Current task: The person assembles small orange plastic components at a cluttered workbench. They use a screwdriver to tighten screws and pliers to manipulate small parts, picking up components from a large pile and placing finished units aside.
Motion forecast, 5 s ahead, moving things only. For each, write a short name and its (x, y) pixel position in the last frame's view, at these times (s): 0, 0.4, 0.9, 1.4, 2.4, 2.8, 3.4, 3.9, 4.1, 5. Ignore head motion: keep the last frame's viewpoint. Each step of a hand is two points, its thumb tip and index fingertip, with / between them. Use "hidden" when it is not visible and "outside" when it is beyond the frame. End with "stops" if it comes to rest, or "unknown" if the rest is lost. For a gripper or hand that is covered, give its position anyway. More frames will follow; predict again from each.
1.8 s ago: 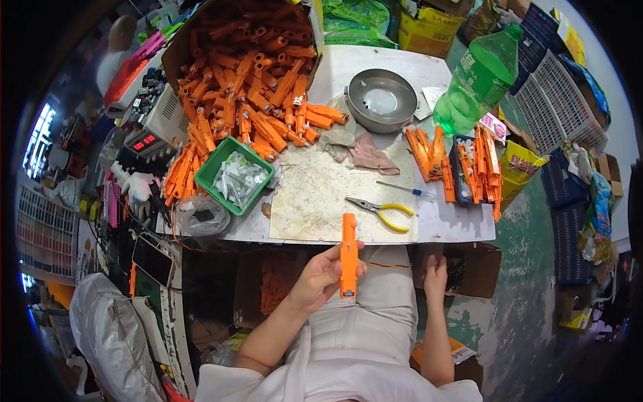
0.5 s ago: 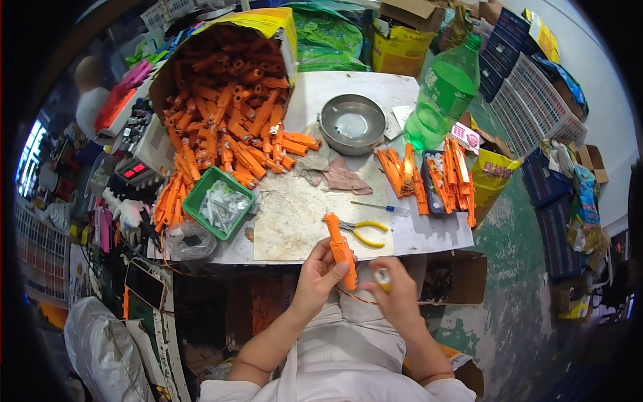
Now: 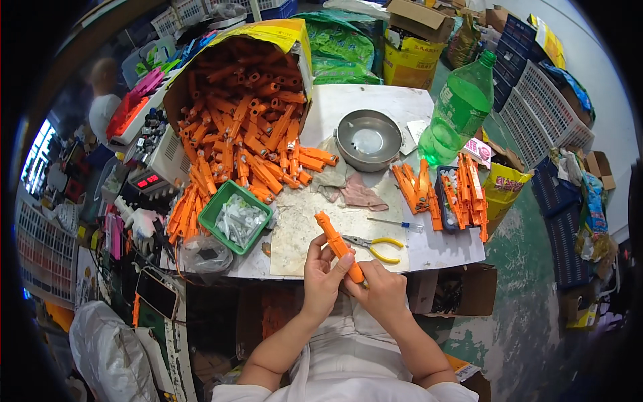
orange plastic tube housing: (339, 246) (339, 227) (338, 222) (376, 186) (381, 181) (381, 181) (382, 180) (363, 186) (322, 216) (321, 250)
yellow wired test plug: (364, 284) (363, 264) (360, 260) hidden hidden hidden hidden hidden hidden hidden
left hand: (350, 255)/(335, 234) (349, 235)/(332, 216) (348, 227)/(333, 212) (339, 241)/(325, 222) (339, 244)/(343, 240) (339, 243)/(343, 239) (340, 242)/(344, 236) (323, 222)/(320, 206) (317, 211)/(310, 194) (322, 250)/(334, 248)
right hand: (344, 278)/(361, 273) (344, 259)/(361, 254) (343, 255)/(359, 251) (371, 215)/(385, 222) (376, 205)/(390, 213) (376, 204)/(390, 212) (377, 202)/(391, 210) (356, 218)/(371, 223) (331, 253)/(341, 248) (374, 258)/(383, 253)

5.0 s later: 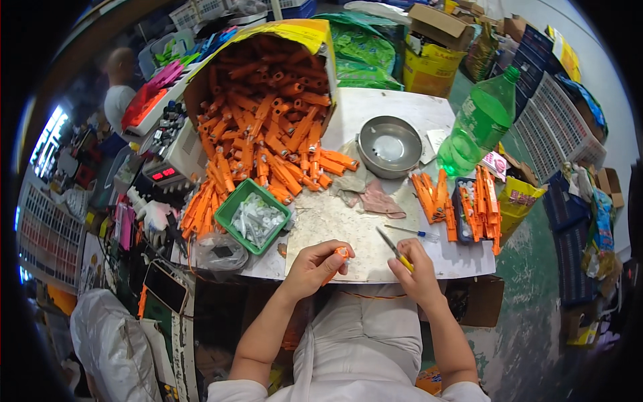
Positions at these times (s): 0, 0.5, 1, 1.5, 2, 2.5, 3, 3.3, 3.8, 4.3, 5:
orange plastic tube housing: (340, 255) (346, 282) (315, 277) (324, 285) (333, 289) (338, 283) (329, 319) (323, 299) (326, 284) (273, 259) (353, 306)
yellow-handled pliers: (398, 253) (384, 280) (408, 272) (390, 287) (373, 292) (378, 291) (381, 291) (388, 280) (369, 287) (395, 291) (380, 314)
small white nozzle piece: hidden (351, 293) (386, 260) hidden hidden hidden hidden hidden hidden hidden hidden
left hand: (342, 255)/(352, 254) (351, 286)/(360, 285) (322, 281)/(327, 269) (333, 291)/(336, 278) (344, 298)/(344, 280) (346, 291)/(347, 278) (347, 301)/(358, 314) (328, 281)/(345, 284) (326, 269)/(339, 263) (266, 233)/(282, 235) (361, 296)/(377, 294)
right hand: (390, 265)/(399, 261) (382, 287)/(397, 279) (398, 279)/(412, 279) (377, 298)/(395, 294) (376, 306)/(389, 298) (379, 307)/(392, 300) (385, 300)/(397, 289) (384, 295)/(395, 286) (368, 300)/(382, 294) (401, 300)/(405, 324) (390, 321)/(390, 337)

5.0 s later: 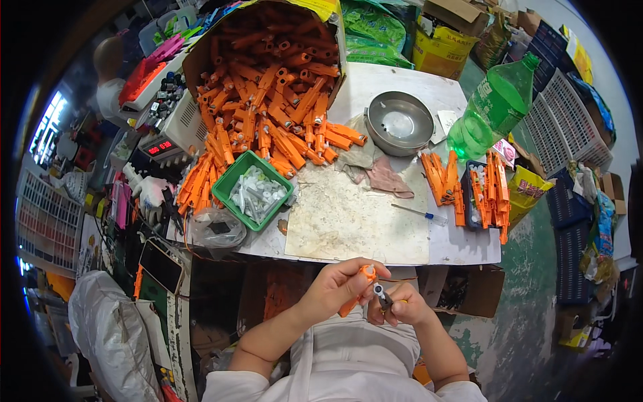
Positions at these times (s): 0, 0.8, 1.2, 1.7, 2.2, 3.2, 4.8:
orange plastic tube housing: (357, 290) (343, 287) (348, 274) (314, 215) (309, 205) stops
yellow-handled pliers: (383, 298) (400, 299) (401, 285) (420, 256) (403, 263) (408, 227) (408, 227)
tiny black seal piece: hidden hidden hidden (392, 238) (372, 250) (372, 260) (372, 267)
left hand: (366, 279)/(382, 278) (364, 301)/(353, 283) (364, 285)/(356, 270) (346, 218)/(344, 200) (367, 254)/(367, 252) (365, 261)/(375, 262) (366, 268)/(374, 267)
right hand: (393, 307)/(392, 324) (396, 308)/(416, 302) (401, 297)/(420, 293) (415, 262)/(428, 267) (404, 273)/(418, 272) (378, 266)/(381, 255) (377, 272)/(376, 262)

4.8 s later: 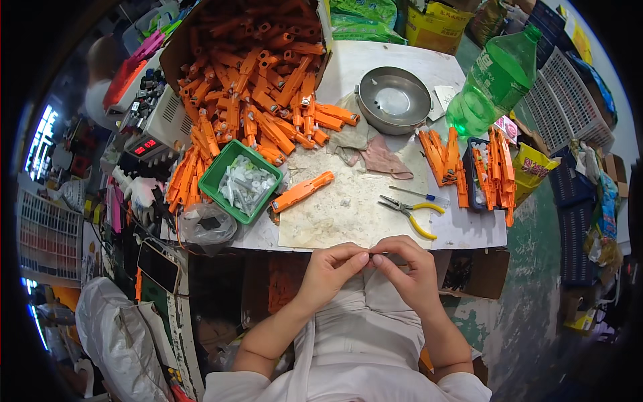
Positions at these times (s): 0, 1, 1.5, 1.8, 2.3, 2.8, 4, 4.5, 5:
orange plastic tube housing: (302, 191) (302, 191) (302, 191) (302, 191) (302, 191) (302, 191) (302, 191) (302, 191) (339, 216)
left hand: (364, 257)/(373, 255) (369, 265)/(373, 261) (367, 259)/(373, 257) (363, 259)/(366, 252) (351, 256)/(351, 228) (239, 231)/(233, 217) (258, 258)/(247, 248) (297, 243)/(288, 219) (341, 230)/(338, 204)
right hand: (376, 261)/(375, 251) (378, 267)/(380, 260) (381, 265)/(383, 253) (377, 265)/(379, 254) (471, 183)/(478, 180) (440, 183)/(447, 182) (218, 228)/(217, 220) (206, 223)/(204, 215) (370, 229)/(371, 229)

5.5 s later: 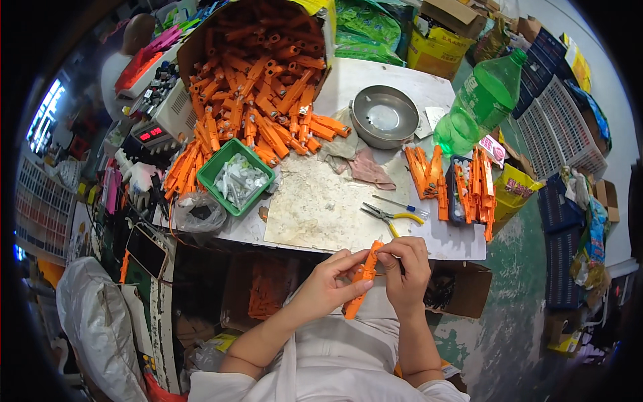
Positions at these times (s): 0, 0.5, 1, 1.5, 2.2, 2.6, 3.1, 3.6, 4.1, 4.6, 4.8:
orange plastic tube housing: (363, 279) (356, 280) (311, 259) (320, 262) (325, 271) (320, 275) (318, 290) (292, 300) (311, 256) (337, 253) (338, 261)
small white nozzle piece: hidden hidden hidden (334, 227) (331, 239) (331, 247) (325, 241) (319, 235) (313, 230) hidden hidden
tiny black seal piece: (376, 252) (366, 253) (311, 231) (326, 234) hidden hidden hidden hidden hidden hidden hidden
left hand: (368, 288)/(368, 252) (359, 282)/(362, 253) (312, 257)/(316, 235) (327, 259)/(329, 235) (333, 270)/(336, 242) (335, 278)/(331, 246) (334, 294)/(335, 262) (312, 308)/(329, 297) (317, 254)/(324, 232) (334, 263)/(333, 231) (333, 275)/(341, 238)
right hand: (377, 253)/(384, 249) (378, 243)/(379, 233) (339, 210)/(335, 200) (340, 227)/(342, 222) (340, 244)/(340, 235) (342, 255)/(340, 245) (343, 278)/(336, 267) (340, 301)/(335, 293) (424, 249)/(424, 256) (422, 255)/(414, 253) (418, 247)/(411, 244)

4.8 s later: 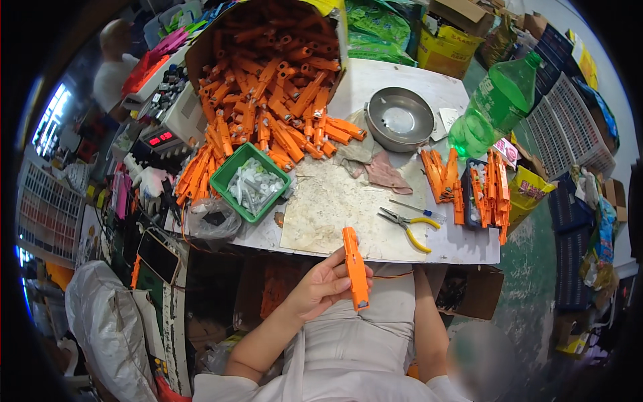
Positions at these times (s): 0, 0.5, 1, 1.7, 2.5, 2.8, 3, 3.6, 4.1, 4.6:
orange plastic tube housing: (356, 268) (354, 279) (327, 294) (344, 241) (407, 161) (407, 160) (408, 161) (407, 160) (409, 152) (230, 313)
yellow wired test plug: hidden (431, 297) (442, 299) (368, 281) hidden hidden hidden hidden hidden (318, 293)
left hand: (350, 282)/(357, 244) (352, 298)/(344, 249) (331, 311)/(325, 265) (355, 257)/(341, 212) (313, 222)/(315, 212) (314, 223)/(318, 215) (314, 223)/(318, 214) (317, 223)/(319, 214) (319, 221)/(322, 210) (327, 220)/(327, 207)
right hand: (431, 249)/(424, 245) (440, 286)/(435, 282) (456, 287)/(443, 284) (348, 275)/(366, 267) (401, 187)/(413, 199) (400, 187)/(411, 199) (401, 186)/(412, 199) (400, 187)/(411, 199) (408, 175)/(406, 188) (290, 299)/(303, 287)

